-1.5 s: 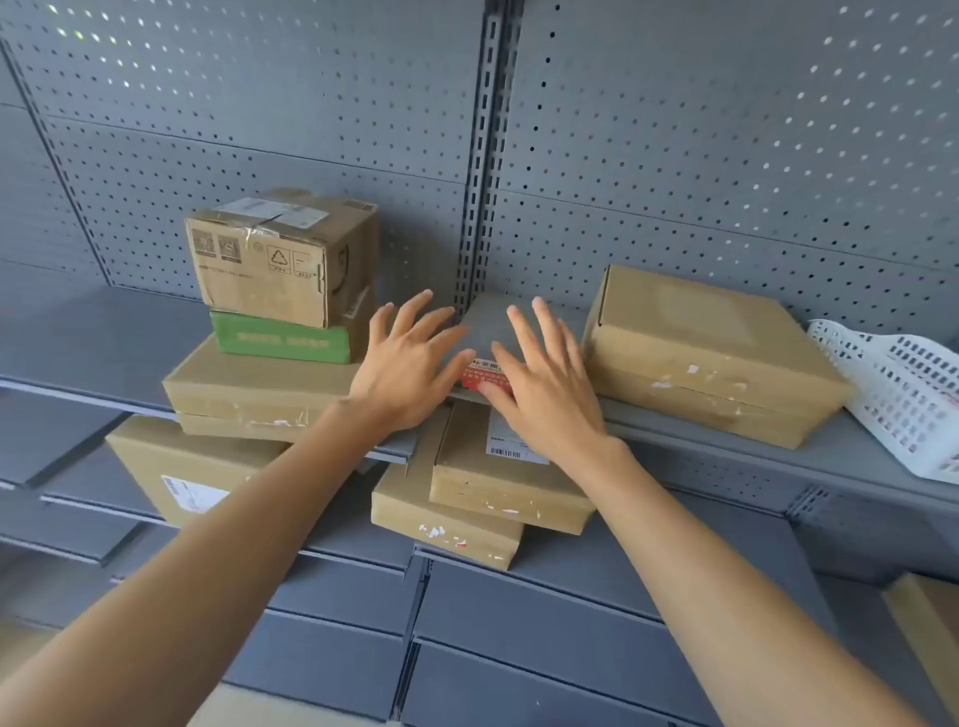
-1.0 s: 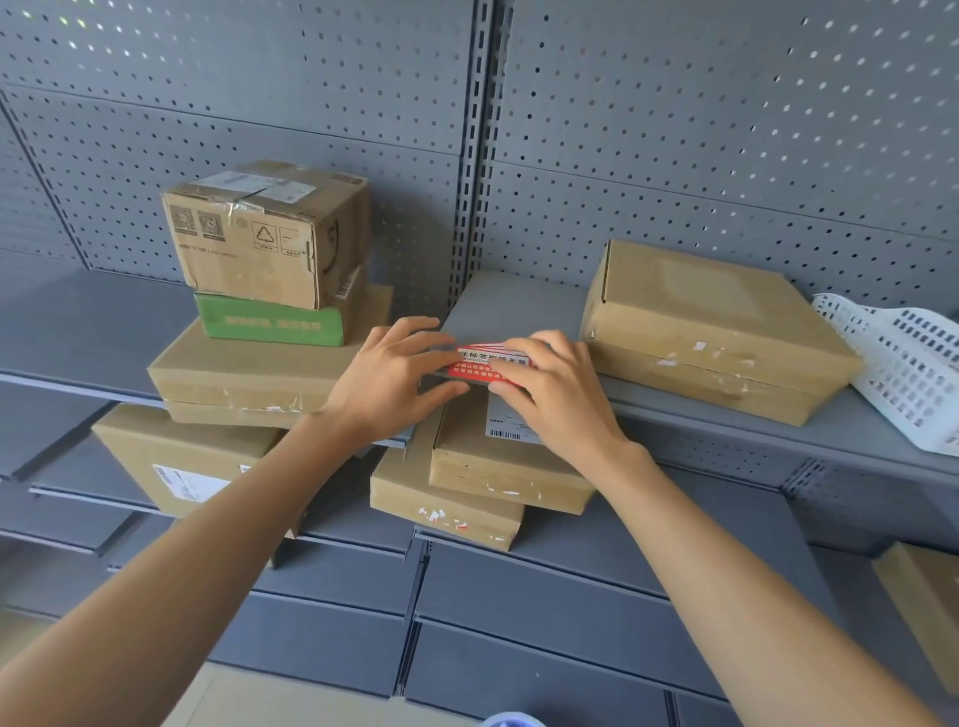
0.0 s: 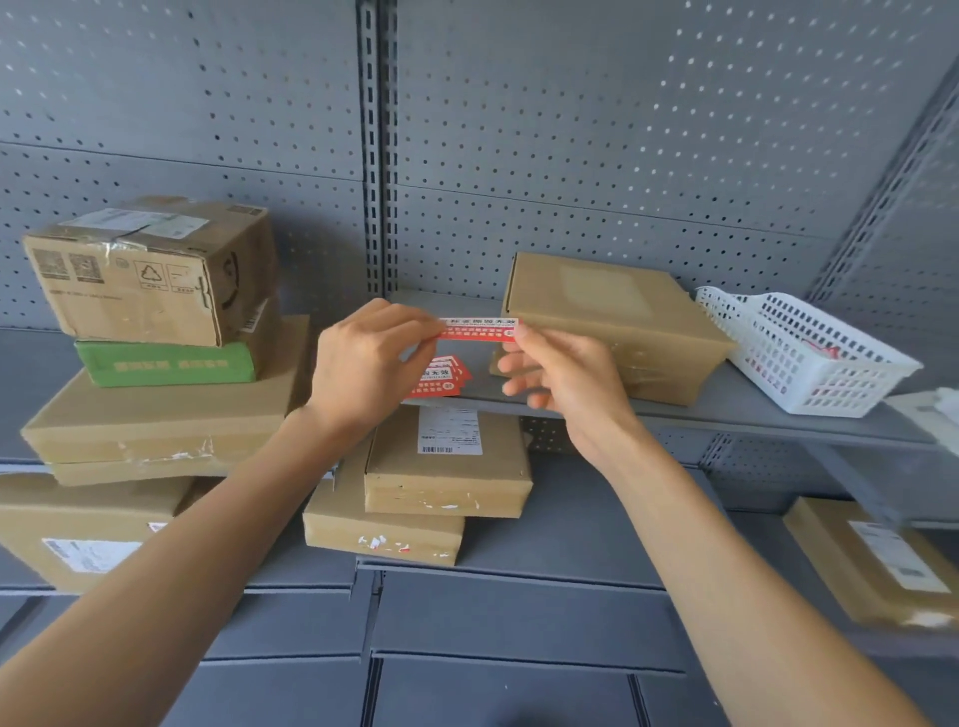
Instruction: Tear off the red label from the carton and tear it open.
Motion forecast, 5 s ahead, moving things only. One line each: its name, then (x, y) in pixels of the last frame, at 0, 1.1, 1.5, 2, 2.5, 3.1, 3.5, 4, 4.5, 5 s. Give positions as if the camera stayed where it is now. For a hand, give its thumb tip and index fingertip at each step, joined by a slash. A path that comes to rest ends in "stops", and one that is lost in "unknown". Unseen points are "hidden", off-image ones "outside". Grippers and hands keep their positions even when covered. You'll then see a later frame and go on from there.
red and white label: (478, 330) (630, 291) (648, 283) (662, 286) (648, 295) (640, 291) (624, 269) (580, 252) (571, 279) (568, 306)
red-edged white backing paper: hidden hidden hidden hidden hidden (659, 291) (669, 282) (680, 283) (700, 293) (735, 279)
left hand: (429, 327)/(430, 321) (588, 295)/(591, 316) (624, 285)/(619, 279) (646, 301)/(655, 299) (638, 304)/(649, 310) (607, 295)/(620, 312) (577, 268)/(590, 286) (522, 242)/(535, 261) (515, 254)/(529, 269) (527, 273)/(532, 286)
right hand: (519, 327)/(505, 348) (675, 329)/(662, 333) (676, 317)/(660, 322) (666, 302)/(648, 314) (656, 305)/(640, 317) (666, 319)/(661, 325) (695, 320)/(690, 322) (726, 316)/(716, 313) (755, 317)/(743, 311) (794, 295)/(779, 296)

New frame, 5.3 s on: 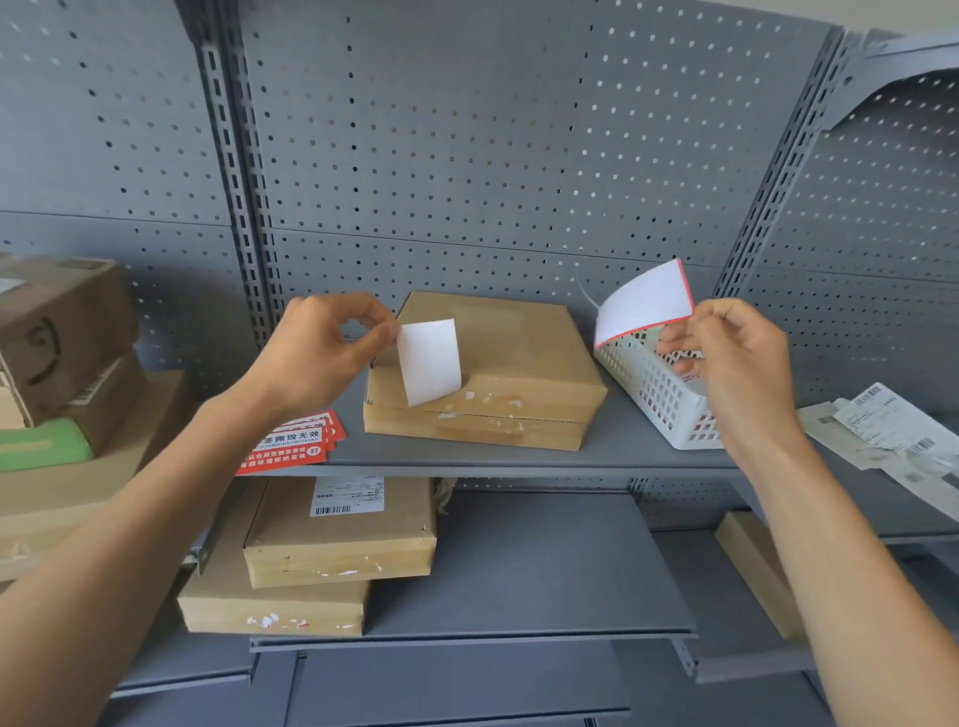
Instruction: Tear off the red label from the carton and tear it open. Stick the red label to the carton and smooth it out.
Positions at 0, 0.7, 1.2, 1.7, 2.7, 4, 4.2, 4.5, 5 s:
red and white label: (429, 361) (448, 317) (447, 318) (480, 327) (458, 338) (482, 419) stops
red-edged white backing paper: (644, 303) (730, 375) stops
left hand: (390, 324)/(396, 334) (401, 296)/(412, 311) (405, 294)/(418, 308) (456, 311)/(445, 342) (399, 324)/(405, 341) (438, 404)/(444, 420) (443, 403)/(446, 420) (439, 401)/(440, 411) (439, 397)/(441, 411)
right hand: (699, 326)/(685, 323) (767, 380)/(755, 386) (796, 345)/(786, 334) (500, 305)/(497, 334) (514, 351)/(502, 363) (523, 429)/(516, 441) (527, 422)/(521, 438) stops

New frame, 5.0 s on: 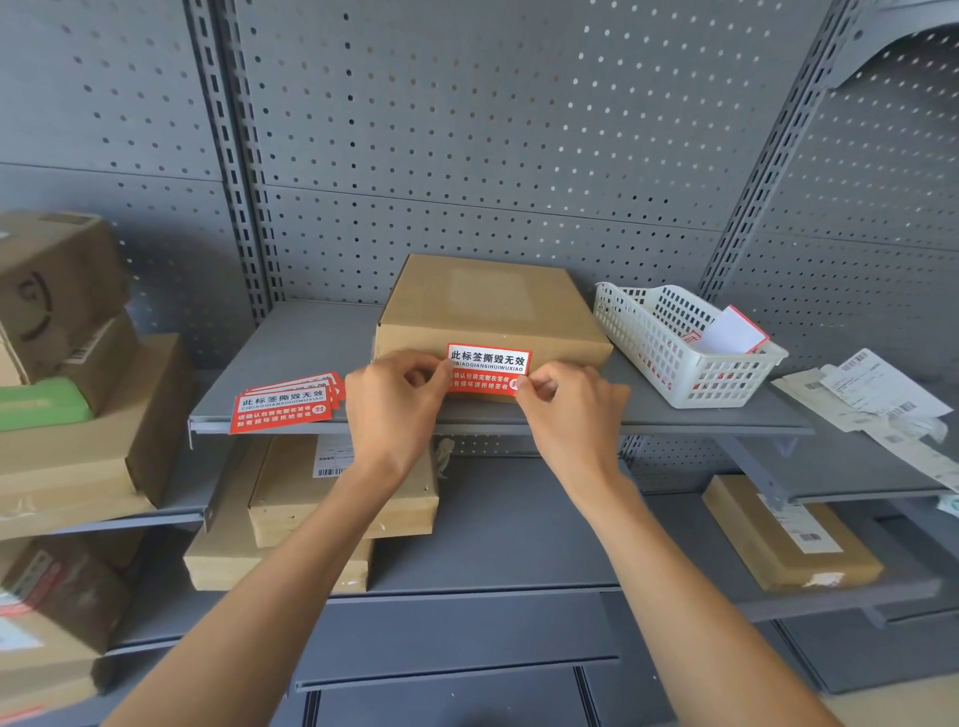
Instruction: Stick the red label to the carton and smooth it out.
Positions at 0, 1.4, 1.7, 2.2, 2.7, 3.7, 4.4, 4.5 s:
red and white label: (489, 370) (502, 342) (519, 300) (517, 304) (516, 304) (516, 298) (502, 308) (500, 308)
flat brown carton: (490, 321) (506, 307) (527, 296) (525, 300) (526, 299) (522, 297) (508, 306) (506, 307)
left hand: (445, 355)/(446, 369) (466, 299)/(430, 268) (507, 252)/(453, 241) (496, 256)/(451, 248) (486, 247)/(455, 243) (512, 307)/(423, 205) (497, 325)/(407, 213) (488, 331)/(409, 215)
right hand: (529, 377)/(530, 399) (550, 308)/(575, 286) (554, 265)/(588, 265) (567, 269)/(589, 266) (572, 272)/(593, 262) (519, 308)/(585, 239) (500, 331)/(569, 245) (507, 333)/(566, 251)

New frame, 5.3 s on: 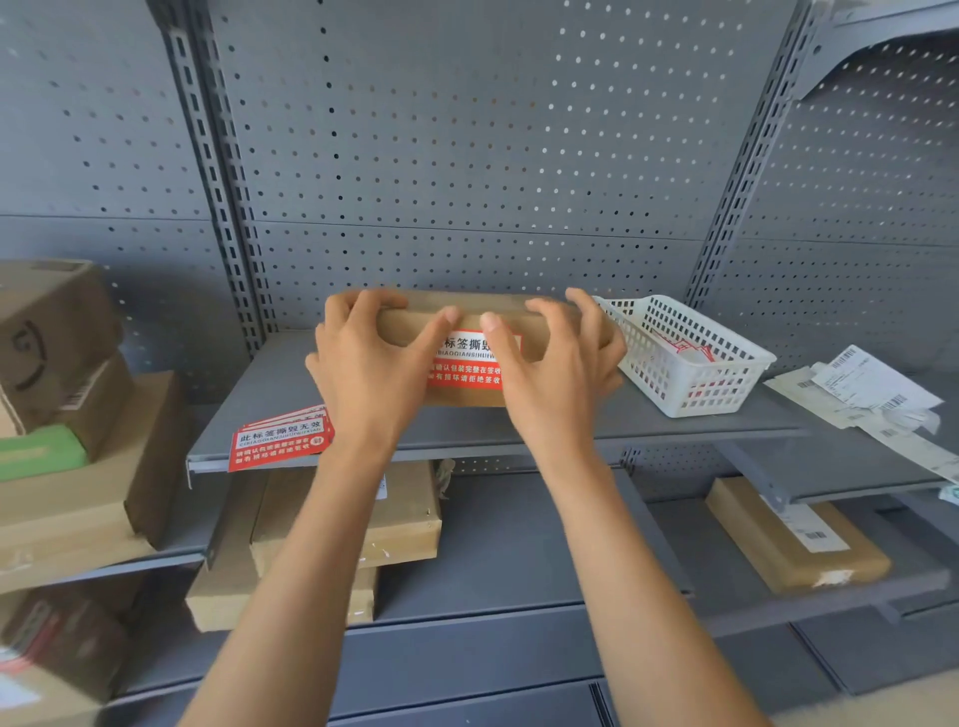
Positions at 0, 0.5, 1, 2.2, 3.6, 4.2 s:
red and white label: (469, 360) (478, 362) (469, 356) (453, 351) (446, 383) (444, 357)
flat brown carton: (472, 342) (476, 346) (473, 347) (453, 345) (443, 349) (445, 345)
left hand: (453, 306)/(412, 305) (417, 311)/(416, 306) (452, 342)/(409, 299) (410, 361)/(379, 266) (387, 340)/(389, 314) (397, 336)/(374, 284)
right hand: (485, 320)/(521, 310) (544, 322)/(532, 309) (488, 346)/(525, 297) (510, 371)/(516, 284) (503, 346)/(503, 330) (486, 346)/(507, 287)

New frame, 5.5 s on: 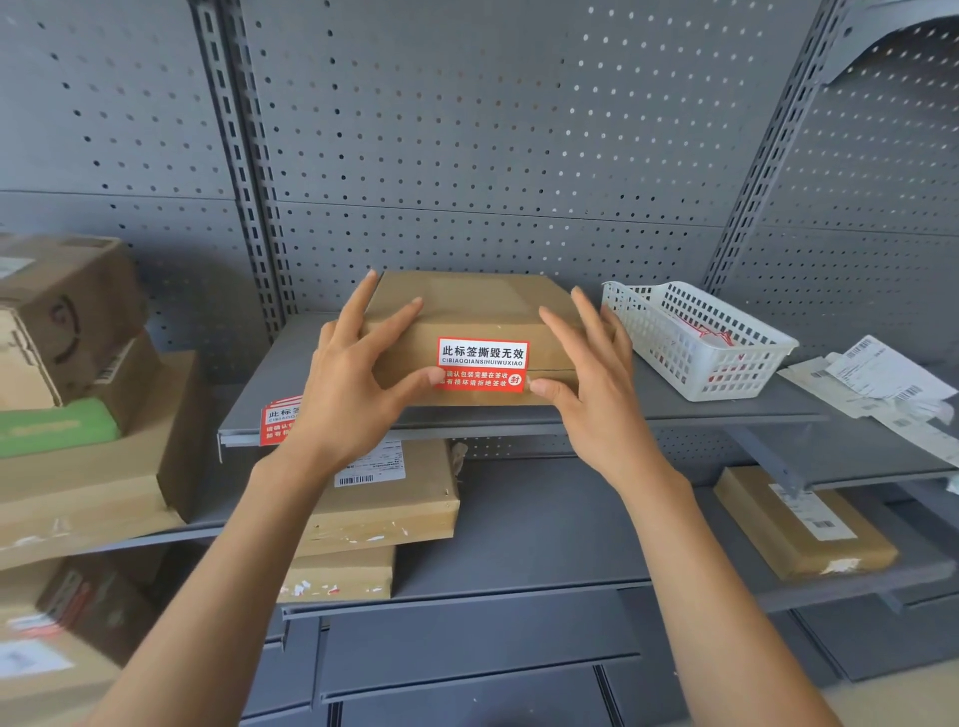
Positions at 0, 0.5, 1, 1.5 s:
left hand: (443, 371)/(419, 299) (451, 364)/(426, 312) (455, 409)/(428, 312) (449, 390)/(422, 301)
right hand: (538, 377)/(546, 308) (520, 369)/(539, 323) (510, 407)/(537, 321) (508, 387)/(535, 301)

